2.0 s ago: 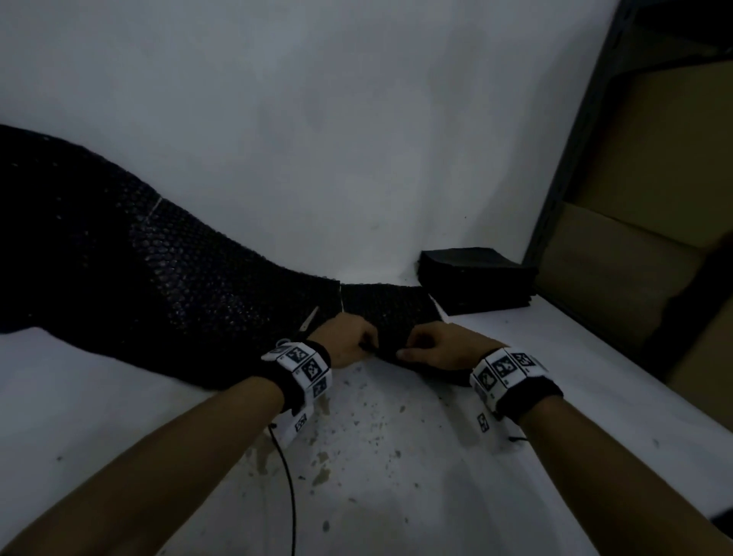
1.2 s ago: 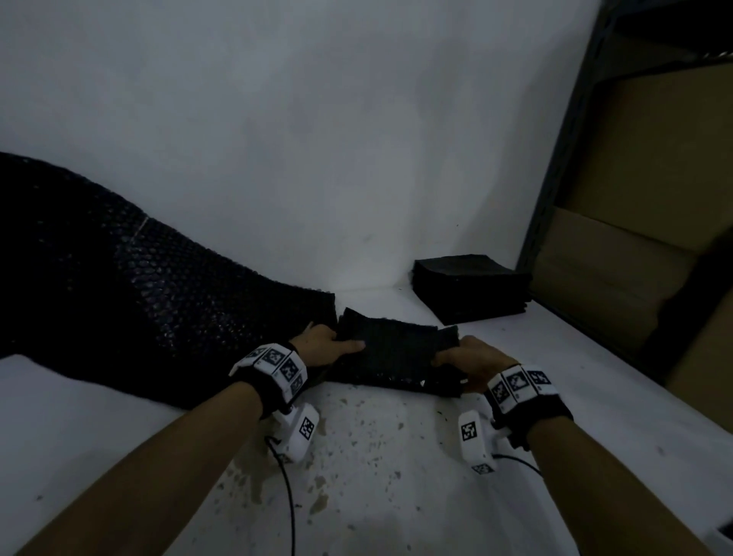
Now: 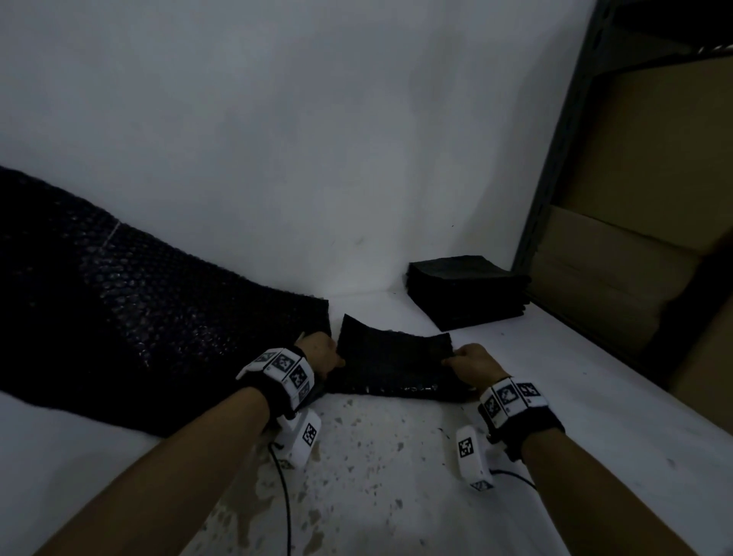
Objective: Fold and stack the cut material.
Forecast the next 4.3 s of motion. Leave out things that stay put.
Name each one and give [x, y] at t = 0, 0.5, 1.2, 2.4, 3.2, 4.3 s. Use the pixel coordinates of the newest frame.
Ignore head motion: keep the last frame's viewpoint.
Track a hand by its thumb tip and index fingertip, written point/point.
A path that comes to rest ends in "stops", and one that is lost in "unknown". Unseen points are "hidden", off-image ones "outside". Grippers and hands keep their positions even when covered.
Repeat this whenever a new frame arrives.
black rectangular cut piece: [393, 362] [394, 361] [389, 357] [395, 363] [405, 311] [470, 249]
left hand: [340, 359]/[335, 360] [340, 358]/[335, 359] [362, 371]/[336, 326] [362, 389]/[363, 346] [347, 364]/[350, 341] [438, 270]/[429, 261]
right hand: [443, 362]/[450, 373] [442, 358]/[454, 363] [382, 388]/[396, 347] [424, 369]/[455, 363] [437, 309]/[432, 299] [514, 257]/[511, 257]

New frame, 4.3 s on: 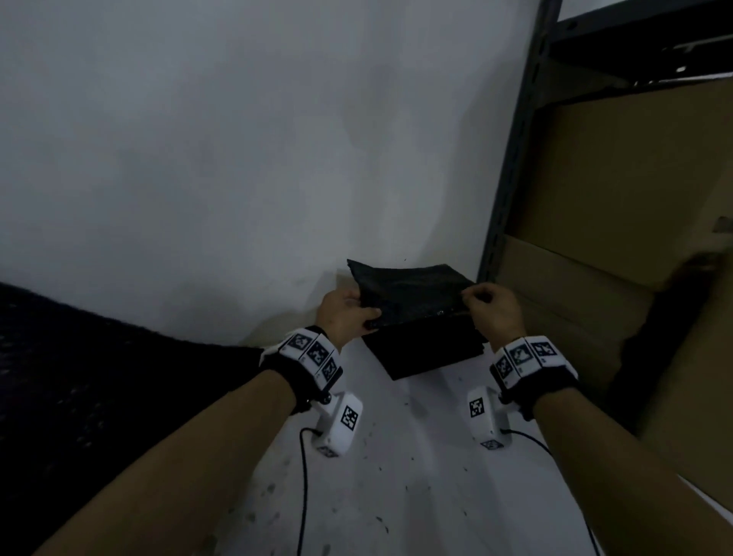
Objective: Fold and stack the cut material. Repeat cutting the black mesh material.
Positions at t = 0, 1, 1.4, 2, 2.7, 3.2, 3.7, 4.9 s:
long black bubble-textured sheet: [74, 395] [74, 395] [74, 395] [74, 395] [74, 395] outside outside outside
black rectangular cut piece: [412, 292] [420, 306] [412, 318] [407, 322] [415, 309] stops
black-handled scissors: hidden hidden [205, 424] [205, 424] [207, 425] [209, 426] [234, 422] [321, 390]
left hand: [381, 314]/[373, 305] [419, 303]/[413, 289] [421, 325]/[406, 302] [421, 345]/[395, 307] [281, 350]/[257, 362] [168, 488]/[166, 482] [137, 513]/[138, 474] [180, 514]/[198, 469]
right hand: [464, 297]/[461, 297] [428, 292]/[422, 289] [413, 307]/[413, 301] [410, 315]/[414, 303] [349, 319]/[352, 325] [181, 465]/[196, 425] [198, 476]/[218, 447] [300, 437]/[307, 416]

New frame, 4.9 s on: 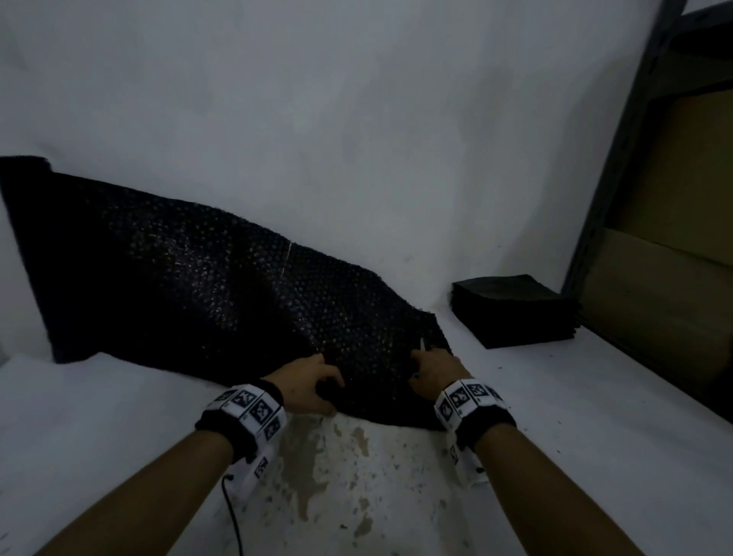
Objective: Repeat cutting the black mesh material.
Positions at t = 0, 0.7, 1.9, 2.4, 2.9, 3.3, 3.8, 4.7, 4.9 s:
long black bubble-textured sheet: [212, 292] [221, 296] [224, 303] [220, 310] [222, 300] stops
black-handled scissors: [421, 351] [424, 343] [422, 340] [411, 390] [398, 405] [391, 427] [381, 406] stops
left hand: [337, 410]/[343, 385] [368, 388]/[356, 382] [375, 403]/[377, 362] [367, 407]/[361, 385] [368, 415]/[370, 391] [369, 406]/[362, 390] [364, 403]/[362, 388] [363, 401]/[362, 397] [363, 401]/[361, 397]
right hand: [414, 377]/[416, 364] [413, 365]/[427, 348] [424, 351]/[424, 363] [408, 396]/[407, 419] [393, 406]/[390, 445] [384, 425]/[379, 469] [369, 407]/[365, 440] [368, 413]/[361, 446] [370, 421]/[362, 447]

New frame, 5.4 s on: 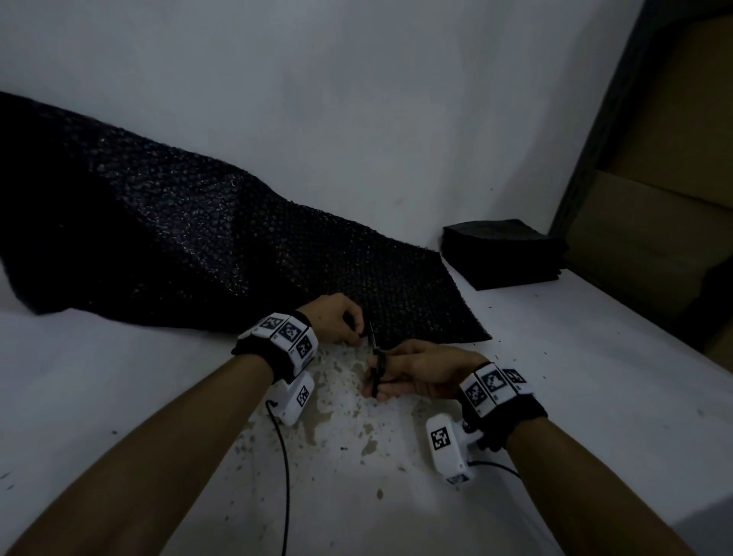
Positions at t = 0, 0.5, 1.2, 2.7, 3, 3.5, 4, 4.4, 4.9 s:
black-handled scissors: [374, 350] [371, 336] [370, 330] [369, 319] [370, 316] [367, 307] [367, 309] [367, 303] [364, 296]
left hand: [362, 341]/[359, 335] [357, 337]/[358, 331] [360, 335]/[356, 331] [359, 291]/[352, 297] [354, 323]/[354, 302] [349, 321]/[354, 312] [346, 296]/[350, 283] [348, 307]/[351, 277] [347, 308]/[353, 282]
right hand: [373, 365]/[363, 381] [363, 338]/[360, 367] [358, 327]/[359, 358] [365, 328]/[362, 346] [360, 316]/[361, 341] [356, 307]/[358, 333] [357, 314]/[361, 335] [358, 307]/[361, 331] [354, 296]/[357, 320]

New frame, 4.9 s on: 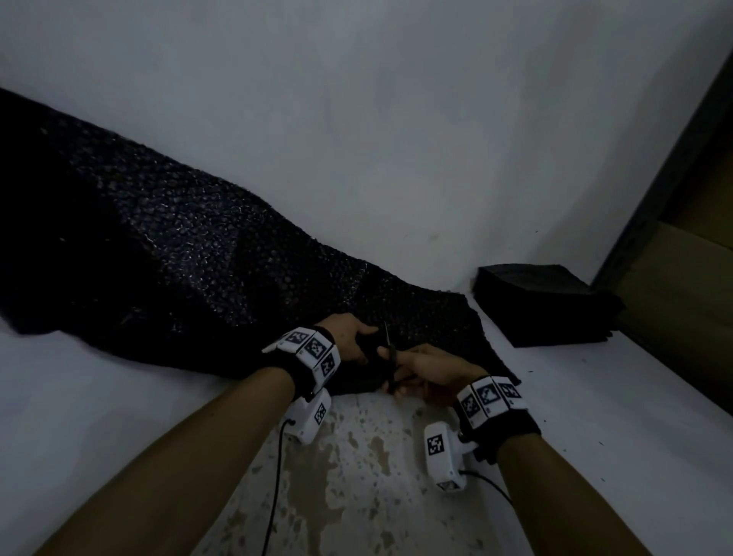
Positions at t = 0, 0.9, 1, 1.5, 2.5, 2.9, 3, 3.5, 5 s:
long black bubble-textured sheet: [215, 275] [213, 274] [214, 275] [213, 271] [198, 269] [196, 261] [196, 261] [198, 259] [185, 261]
black-handled scissors: [389, 349] [387, 335] [386, 334] [388, 334] [386, 317] [406, 321] [410, 322] [419, 324] [413, 310]
left hand: [367, 357]/[376, 325] [365, 358]/[374, 338] [366, 361]/[372, 334] [366, 330]/[368, 312] [360, 313]/[358, 298] [387, 261]/[386, 247] [390, 248]/[387, 250] [398, 232]/[382, 250] [382, 245]/[381, 256]
right hand: [378, 349]/[378, 375] [373, 334]/[377, 358] [374, 334]/[377, 355] [381, 342]/[382, 363] [377, 328]/[377, 342] [399, 340]/[393, 346] [402, 343]/[396, 348] [414, 351]/[394, 350] [402, 329]/[393, 341]

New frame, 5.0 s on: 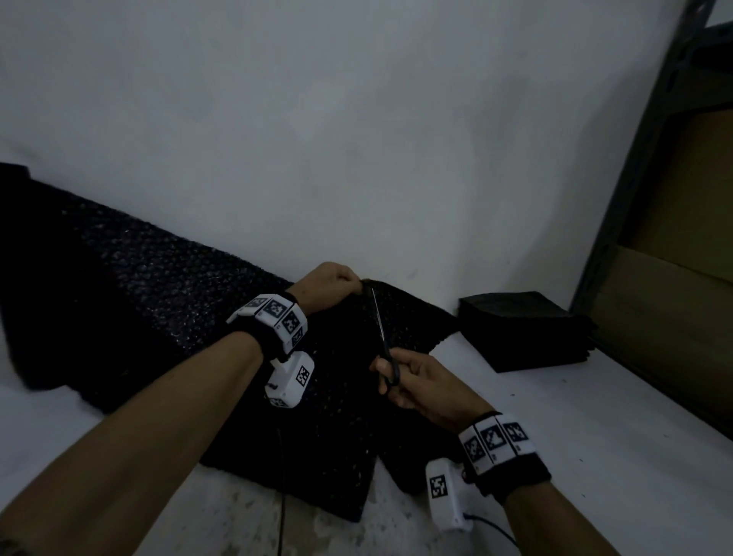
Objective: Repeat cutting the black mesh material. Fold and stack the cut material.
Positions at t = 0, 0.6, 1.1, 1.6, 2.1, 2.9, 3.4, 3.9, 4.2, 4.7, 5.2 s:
long black bubble-textured sheet: [183, 312] [180, 312] [181, 313] [182, 314] [181, 320] [179, 323] [176, 335] [180, 342] stops
black rectangular cut piece: hidden hidden hidden hidden [405, 413] [421, 395] [440, 403] [447, 397] [446, 402] [448, 412] [447, 405]
black-handled scissors: [385, 342] [383, 337] [381, 331] [380, 327] [392, 311] [330, 361] [325, 370] [321, 379] stops
left hand: [359, 286]/[359, 295] [362, 291]/[360, 297] [361, 296]/[361, 302] [358, 299]/[360, 306] [379, 288]/[372, 298] [345, 394]/[316, 381] [349, 389]/[326, 375] [404, 430]/[391, 430] [396, 377]/[391, 382] [407, 405]/[394, 400] [400, 403]/[392, 392]
right hand: [378, 360]/[373, 373] [379, 351]/[369, 361] [377, 347]/[367, 358] [378, 341]/[370, 355] [388, 323]/[398, 337] [427, 447]/[426, 404] [449, 481]/[456, 410] [455, 471]/[462, 445] [490, 405]/[490, 399] [499, 431]/[497, 431] [494, 408]/[498, 414]

